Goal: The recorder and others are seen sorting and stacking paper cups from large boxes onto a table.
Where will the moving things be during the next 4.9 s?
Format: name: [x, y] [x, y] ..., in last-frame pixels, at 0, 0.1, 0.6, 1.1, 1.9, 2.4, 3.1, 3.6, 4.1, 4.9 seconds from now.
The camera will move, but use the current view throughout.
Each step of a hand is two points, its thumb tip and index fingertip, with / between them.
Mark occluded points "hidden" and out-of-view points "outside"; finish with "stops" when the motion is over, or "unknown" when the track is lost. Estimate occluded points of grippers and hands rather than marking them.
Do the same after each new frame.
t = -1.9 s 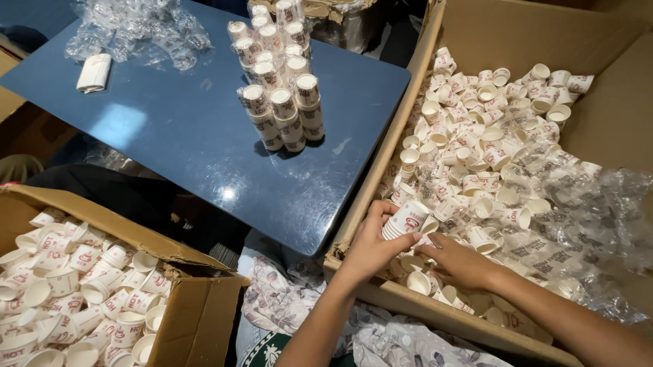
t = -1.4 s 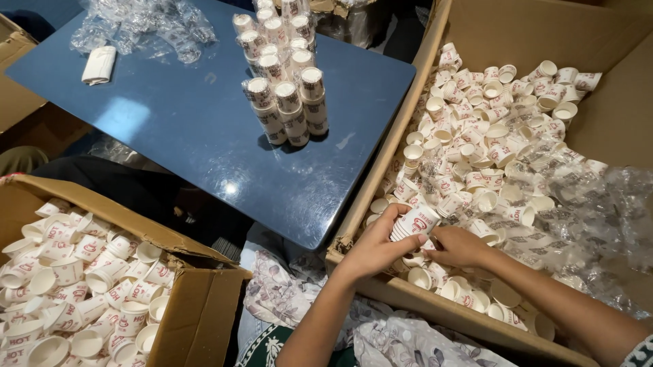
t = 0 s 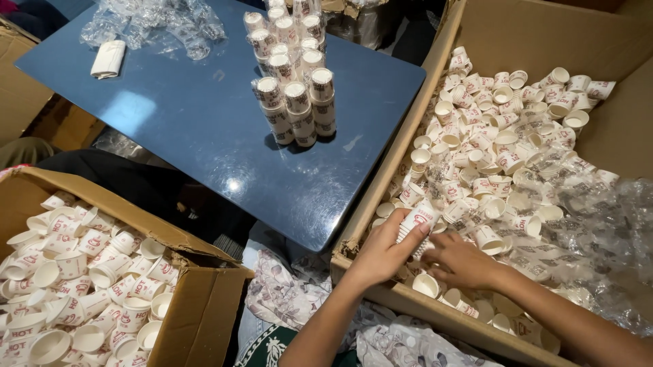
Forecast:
stack of nested paper cups: [415, 230] [415, 230] [420, 232] [420, 231] [416, 239] [431, 248] [420, 234] [424, 234] [427, 238] [421, 230]
left hand: [423, 224]/[418, 219] [426, 227]/[418, 222] [428, 230]/[420, 224] [434, 236]/[418, 231] [431, 230]/[414, 230] [451, 260]/[433, 242] [432, 226]/[419, 227] [438, 234]/[420, 229] [438, 237]/[421, 235] [432, 223]/[417, 228]
right hand: [428, 267]/[423, 243] [439, 277]/[428, 266] [448, 254]/[445, 236] [446, 225]/[448, 208] [434, 290]/[422, 276] [451, 223]/[458, 217] [447, 223]/[450, 197] [449, 277]/[437, 253] [455, 243]/[461, 232] [436, 231]/[435, 206]

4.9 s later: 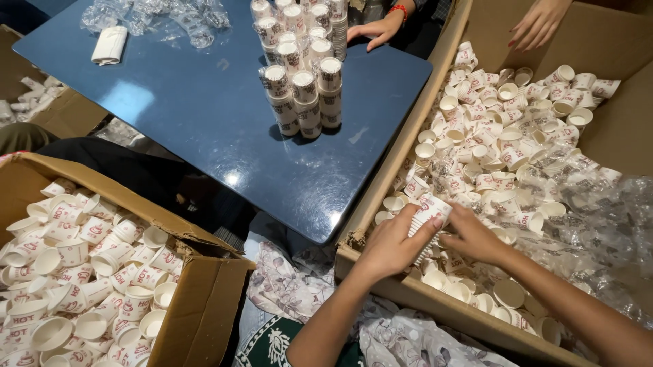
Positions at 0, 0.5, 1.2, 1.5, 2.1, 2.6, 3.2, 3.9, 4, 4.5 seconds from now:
stack of nested paper cups: [426, 224] [430, 229] [432, 233] [429, 235] [428, 225] [431, 231] [432, 226] [434, 227] [438, 224] [439, 231]
white paper cup with red print: hidden hidden [460, 189] [447, 206] hidden hidden hidden hidden hidden hidden
white paper cup with red print: hidden hidden hidden hidden hidden hidden [489, 199] [462, 202] hidden hidden
left hand: [439, 217]/[422, 222] [442, 224]/[425, 221] [447, 231]/[428, 221] [445, 228]/[423, 219] [436, 221]/[424, 224] [440, 224]/[428, 217] [442, 224]/[428, 215] [443, 223]/[428, 200] [444, 225]/[423, 192] [453, 241]/[449, 205]
right hand: [440, 226]/[439, 202] [434, 258]/[426, 237] [480, 189]/[469, 184] [462, 207]/[460, 197] [416, 195]/[408, 185] [410, 231]/[410, 216] [469, 212]/[471, 201] [465, 206]/[440, 210] [465, 207]/[442, 211] [458, 224]/[453, 231]

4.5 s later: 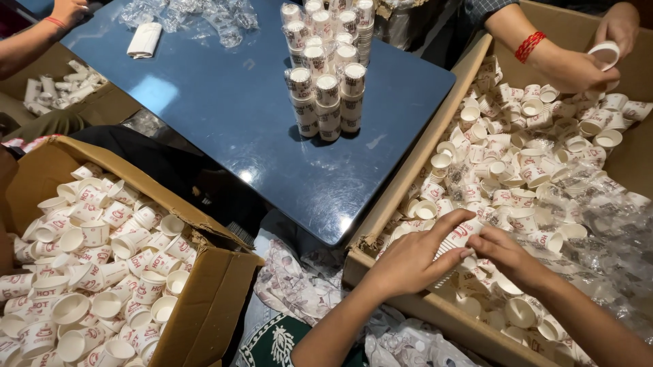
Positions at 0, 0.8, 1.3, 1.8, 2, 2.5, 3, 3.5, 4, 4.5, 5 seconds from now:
stack of nested paper cups: [452, 245] [457, 245] [448, 233] [454, 236] [450, 230] [452, 226] [454, 231] [457, 233] [458, 236] [448, 220] [454, 215]
left hand: [467, 255]/[465, 219] [466, 252]/[463, 204] [446, 238]/[452, 204] [453, 241]/[459, 209] [445, 239]/[450, 211] [444, 237]/[449, 200] [449, 239]/[453, 206] [451, 243]/[454, 211] [453, 246]/[461, 212] [444, 224]/[433, 187] [450, 227]/[445, 188]
right hand: [472, 240]/[466, 247] [467, 243]/[461, 201] [440, 286]/[443, 266] [454, 242]/[450, 219] [482, 207]/[478, 192] [483, 212]/[464, 201] [448, 272]/[453, 265] [442, 262]/[444, 254] [482, 209]/[488, 208] [483, 235]/[478, 212] [501, 220]/[505, 192]

